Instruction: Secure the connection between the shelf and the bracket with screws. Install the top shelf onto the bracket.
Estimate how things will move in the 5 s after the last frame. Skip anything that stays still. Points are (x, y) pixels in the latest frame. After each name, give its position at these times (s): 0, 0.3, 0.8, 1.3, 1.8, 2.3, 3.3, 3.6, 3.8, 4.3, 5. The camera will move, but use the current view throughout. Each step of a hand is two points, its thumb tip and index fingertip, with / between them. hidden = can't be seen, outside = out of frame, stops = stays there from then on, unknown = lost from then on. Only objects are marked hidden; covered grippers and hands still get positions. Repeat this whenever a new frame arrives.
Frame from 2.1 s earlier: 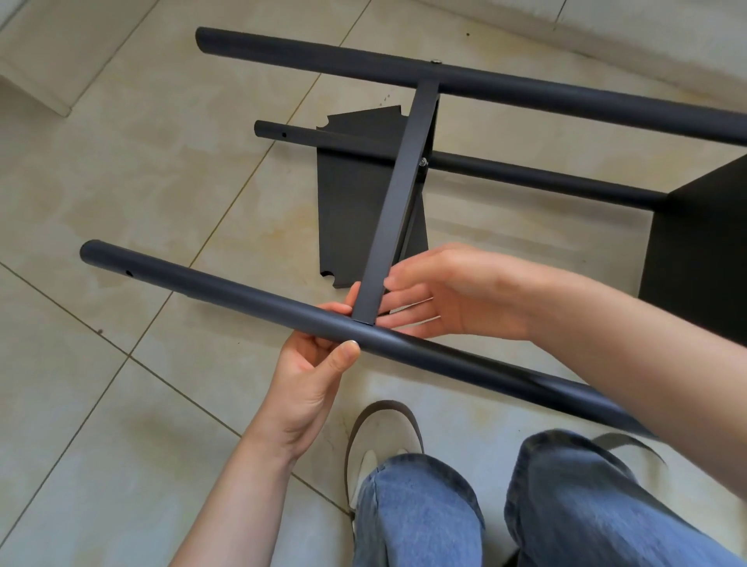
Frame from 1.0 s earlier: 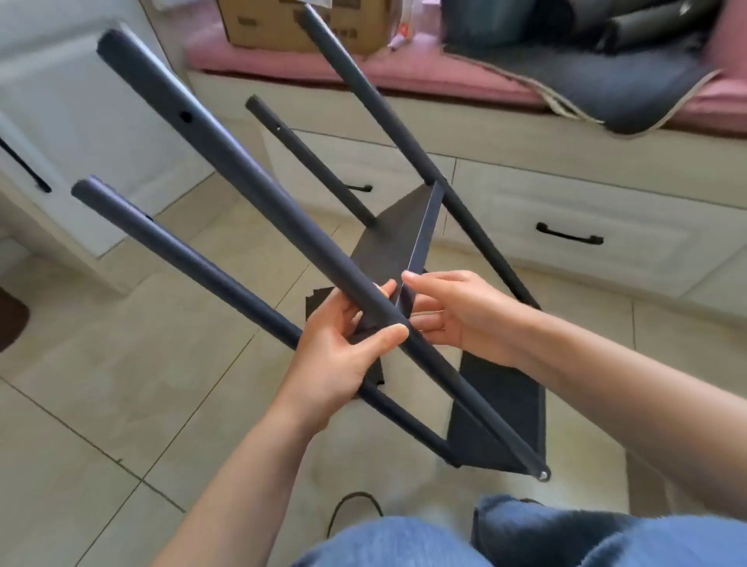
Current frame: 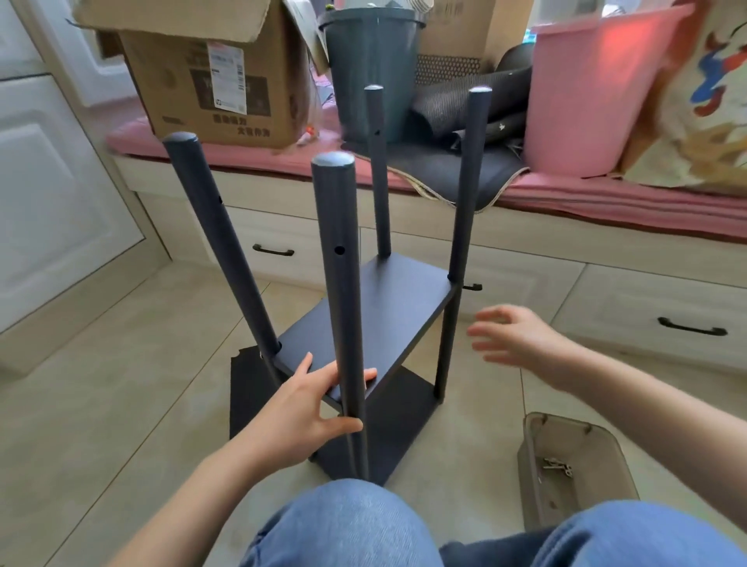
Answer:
black four-legged shelf rack: (376, 316) (373, 333) (382, 327) (413, 316) (417, 319) (430, 320) stops
black notched shelf panel: (251, 392) (251, 392) (251, 392) (251, 392) (251, 392) (251, 392) (251, 392) (251, 392) (182, 357) (163, 379) outside
left hand: (359, 422)/(375, 368) (341, 437)/(356, 391) (348, 394)/(337, 350) (331, 316)/(328, 288) (332, 314)/(329, 300) (292, 340)/(290, 332) (244, 439)/(245, 433) (262, 428)/(252, 418) (263, 421)/(251, 411) (234, 433)/(220, 432) (174, 420)/(190, 420)
right hand: (470, 328)/(473, 318) (481, 244)/(481, 232) (502, 254)/(503, 238) (542, 284)/(552, 275) (559, 306)/(563, 303) (482, 363)/(482, 374) (276, 430)/(292, 420) (294, 404)/(317, 392) (296, 406)/(323, 392) (287, 429)/(297, 435) (246, 397)/(254, 400)

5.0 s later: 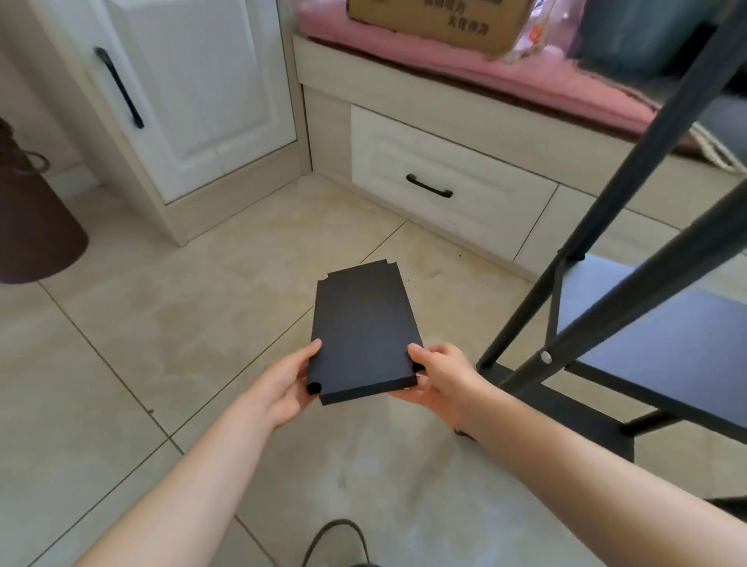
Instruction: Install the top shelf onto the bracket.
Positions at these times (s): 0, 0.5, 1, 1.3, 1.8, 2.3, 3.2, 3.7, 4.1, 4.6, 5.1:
black notched shelf panel: (363, 330) (354, 212) outside outside outside outside outside outside outside outside outside
left hand: (323, 347)/(334, 350) (254, 153)/(296, 184) unknown
right hand: (406, 352)/(409, 357) (466, 240)/(452, 239) unknown

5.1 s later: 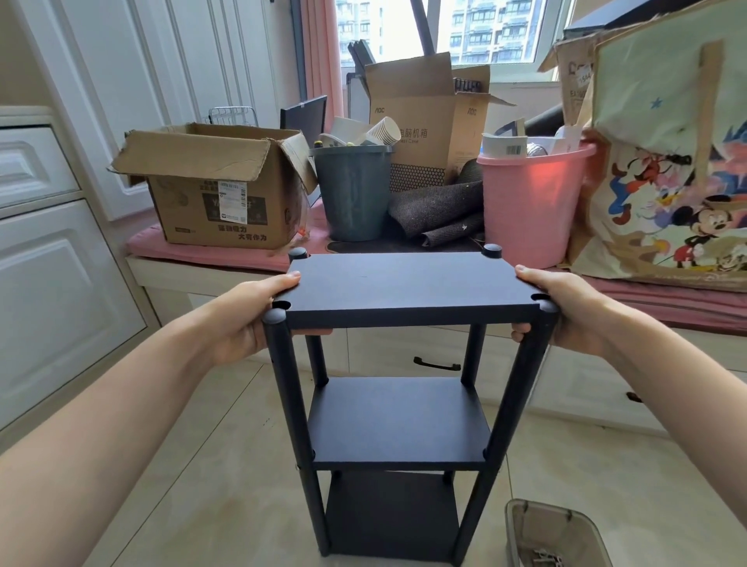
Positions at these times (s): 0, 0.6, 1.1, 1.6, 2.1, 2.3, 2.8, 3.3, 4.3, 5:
black four-legged shelf rack: (397, 421) (397, 421) (393, 423) (375, 443) (367, 444) (365, 444) (389, 461) (388, 457) (387, 466) (390, 470)
black notched shelf panel: (405, 286) (402, 309) (398, 312) (372, 327) (370, 331) (368, 333) (362, 337) (363, 329) (370, 332) (372, 325)
left hand: (304, 278)/(309, 298) (305, 299)/(313, 318) (300, 295)/(302, 313) (209, 298)/(246, 305) (251, 321)/(247, 309) (255, 318)/(244, 311) (364, 370)/(360, 371) (378, 353)/(389, 355) (435, 438)/(395, 340) (455, 436)/(429, 354)
right hand: (507, 270)/(503, 294) (507, 299)/(499, 315) (505, 310)/(494, 321) (491, 341)/(470, 367) (486, 355)/(457, 367) (483, 349)/(452, 362) (477, 351)/(448, 367) (459, 358)/(445, 379) (451, 369)/(442, 366) (462, 364)/(447, 364)

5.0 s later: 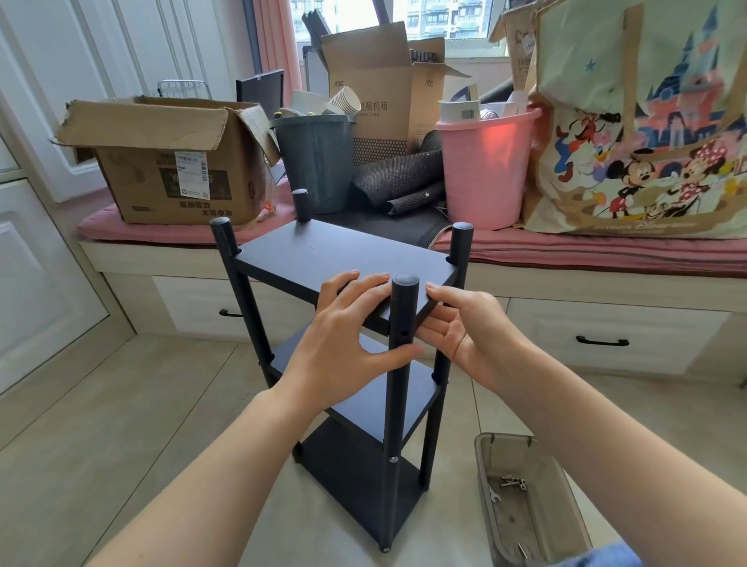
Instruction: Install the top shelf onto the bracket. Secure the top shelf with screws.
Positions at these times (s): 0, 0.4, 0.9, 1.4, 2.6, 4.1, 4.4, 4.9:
black four-legged shelf rack: (368, 403) (385, 403) (402, 398) (321, 357) (348, 354) (368, 349) (361, 352) (342, 366)
black notched shelf panel: (341, 261) (346, 262) (359, 262) (349, 264) (366, 258) (400, 266) (384, 255) (363, 261)
small silver screw: hidden hidden hidden hidden hidden hidden (482, 469) (496, 349)
left hand: (420, 346)/(394, 285) (437, 334)/(413, 279) (457, 330)/(432, 283) (389, 289)/(399, 300) (432, 281)/(428, 280) (455, 278)/(460, 277) (453, 279)/(451, 270) (445, 294)/(445, 284)
right hand: (423, 289)/(412, 295) (444, 285)/(427, 295) (444, 287)/(429, 292) (447, 287)/(428, 282) (533, 358)/(524, 358) (488, 526)/(497, 526) (489, 471)/(491, 475) (505, 354)/(500, 357)

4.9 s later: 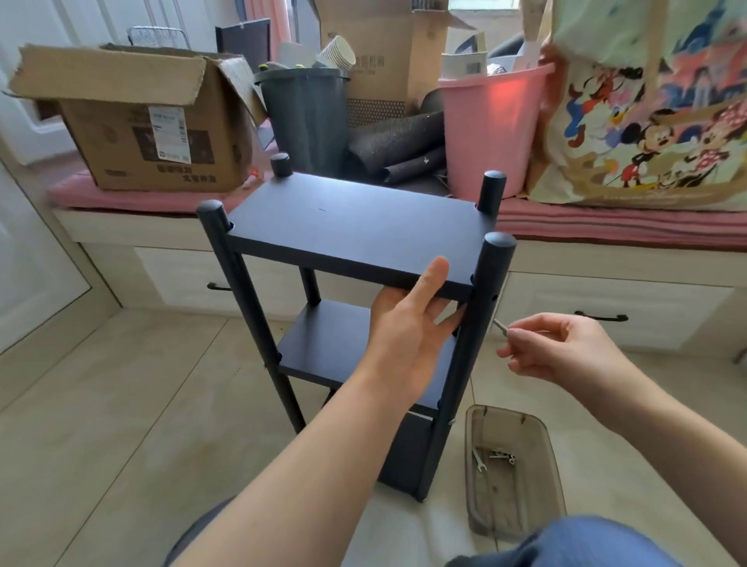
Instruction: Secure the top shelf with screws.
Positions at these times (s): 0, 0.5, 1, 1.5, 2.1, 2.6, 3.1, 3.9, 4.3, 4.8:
small silver screw: (501, 326) (501, 274) (488, 283) (488, 307) (479, 306) (482, 303) (478, 299) stops
left hand: (449, 267)/(449, 255) (434, 270)/(434, 254) (432, 273)/(440, 264) (429, 267)/(433, 254) (430, 266)/(429, 263) (419, 257)/(424, 248) (427, 264)/(428, 257) (432, 272)/(416, 260) (435, 268)/(416, 254) (435, 263)/(411, 247)
right hand: (510, 332)/(505, 335) (504, 279)/(493, 287) (490, 283)/(480, 289) (501, 312)/(503, 322) (480, 323)/(494, 324) (483, 313)/(495, 318) (482, 301)/(505, 309) (476, 314)/(489, 311) (478, 309)/(483, 307) (476, 312)/(484, 309)

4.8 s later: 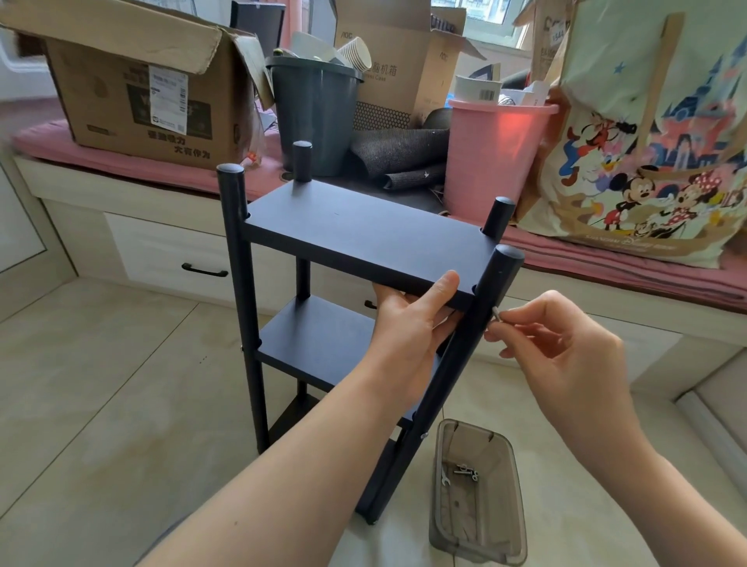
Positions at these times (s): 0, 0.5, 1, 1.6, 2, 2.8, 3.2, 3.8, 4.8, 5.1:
small silver screw: (496, 312) (503, 312) (507, 309) (512, 309) stops
left hand: (455, 276)/(428, 256) (462, 277)/(430, 258) (462, 280)/(434, 267) (468, 284)/(439, 267) (468, 285)/(441, 267) (467, 284)/(437, 266) (468, 284)/(439, 268) (468, 285)/(437, 267) stops
right hand: (492, 329)/(503, 326) (501, 323)/(512, 325) (509, 317)/(515, 323) (511, 317)/(521, 321) (514, 313)/(516, 318) (510, 315)/(514, 317) (511, 305)/(510, 317) (505, 313)/(518, 314) stops

